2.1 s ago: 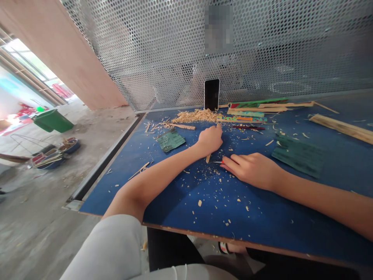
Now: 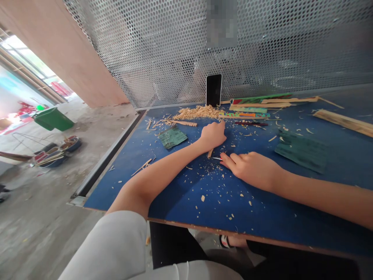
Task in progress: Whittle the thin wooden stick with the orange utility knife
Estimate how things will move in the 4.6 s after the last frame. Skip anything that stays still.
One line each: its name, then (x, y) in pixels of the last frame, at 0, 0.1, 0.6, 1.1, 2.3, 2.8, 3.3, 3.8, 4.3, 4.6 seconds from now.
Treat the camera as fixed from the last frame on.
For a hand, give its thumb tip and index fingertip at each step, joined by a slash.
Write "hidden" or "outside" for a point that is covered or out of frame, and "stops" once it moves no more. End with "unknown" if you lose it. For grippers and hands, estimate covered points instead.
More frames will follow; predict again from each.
right hand: (230, 163)/(222, 155) (228, 163)/(223, 155) (229, 162)/(223, 155) (229, 162)/(221, 155) (225, 164)/(223, 154) (222, 161)/(220, 152) (222, 162)/(219, 152) (220, 160)/(219, 152) (224, 162)/(217, 152) (223, 163)/(219, 154)

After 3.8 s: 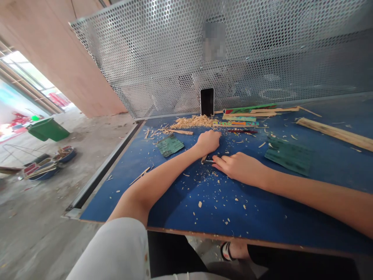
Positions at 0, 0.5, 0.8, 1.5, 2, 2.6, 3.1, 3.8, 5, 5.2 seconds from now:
right hand: (216, 167)/(214, 159) (219, 168)/(213, 159) (219, 169)/(215, 160) (217, 167)/(214, 159) (215, 166)/(213, 158) (214, 166)/(219, 163) (217, 166)/(221, 164) (215, 169)/(220, 166) stops

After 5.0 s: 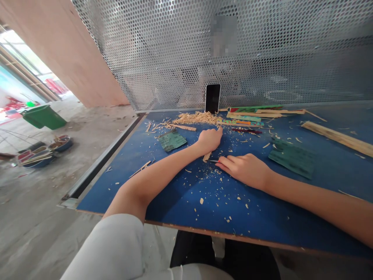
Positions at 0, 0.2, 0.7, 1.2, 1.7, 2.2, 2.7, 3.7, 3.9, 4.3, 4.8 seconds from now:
thin flat wooden stick: (208, 155) (208, 154) (208, 152) (207, 153) (210, 150) (210, 153) (211, 154) (213, 154) (214, 152) (215, 150) (217, 145)
orange utility knife: (219, 162) (218, 162) (220, 162) (221, 161) (224, 159) (225, 160) (224, 161) (224, 162) (225, 161) (229, 160) (232, 159)
right hand: (220, 166)/(224, 164) (218, 166)/(224, 165) (221, 165)/(226, 165) (221, 165)/(227, 163) (222, 163)/(226, 160) (221, 162)/(231, 161) (221, 165)/(231, 163) (222, 165)/(231, 164) (222, 165)/(232, 164) (223, 160)/(235, 163) (224, 159)/(238, 164)

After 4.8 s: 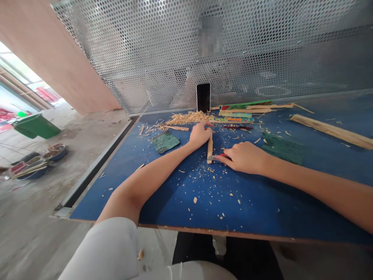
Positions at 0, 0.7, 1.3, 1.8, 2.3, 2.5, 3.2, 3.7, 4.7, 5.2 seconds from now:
thin flat wooden stick: (210, 144) (210, 143) (209, 145) (207, 155) (206, 154) stops
orange utility knife: (224, 156) (224, 156) (222, 154) (219, 157) (218, 161) (216, 161) (214, 160) (212, 161) stops
left hand: (207, 130)/(212, 127) (213, 127)/(213, 127) (210, 134)/(212, 130) (210, 137)/(209, 130) (210, 137)/(209, 131) (210, 136)/(209, 133) (210, 134)/(209, 132) (211, 135)/(212, 131) (207, 133)/(207, 131) (207, 133)/(208, 132)
right hand: (216, 157)/(231, 161) (216, 157)/(231, 162) (218, 158)/(227, 155) (217, 162)/(225, 160) (219, 164)/(229, 162) (217, 164)/(227, 162) (214, 163)/(224, 161) stops

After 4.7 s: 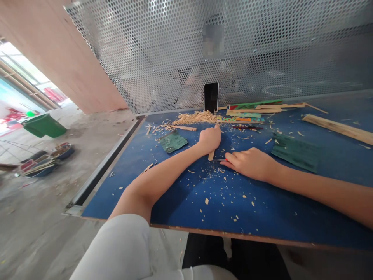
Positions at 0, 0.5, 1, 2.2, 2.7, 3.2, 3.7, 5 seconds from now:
thin flat wooden stick: (212, 153) (212, 153) (212, 155) (210, 154) (213, 148) (225, 144) (225, 144) (213, 147)
orange utility knife: (225, 160) (224, 159) (222, 159) (218, 159) (238, 157) (238, 157) (238, 157) (223, 162)
left hand: (215, 133)/(215, 131) (215, 133)/(215, 131) (218, 134)/(220, 127) (219, 134)/(220, 131) (223, 131)/(223, 129) (244, 173)/(239, 166) (236, 171)/(236, 168) (208, 155)/(216, 155)
right hand: (224, 164)/(233, 161) (223, 162)/(232, 160) (220, 161)/(228, 160) (217, 161)/(226, 161) (218, 176)/(213, 152) (222, 182)/(212, 174) (224, 187)/(208, 183) (227, 162)/(220, 159)

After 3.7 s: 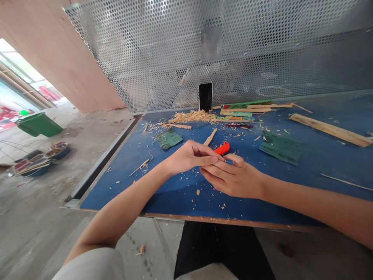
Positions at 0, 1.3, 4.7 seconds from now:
thin flat wooden stick: (209, 140) (205, 143) (196, 142)
orange utility knife: (220, 150) (213, 157) (231, 155)
left hand: (221, 162)/(223, 161) (201, 151)/(208, 151) (197, 143)/(198, 142)
right hand: (213, 179)/(200, 176) (218, 157)/(212, 155) (207, 171)/(208, 178)

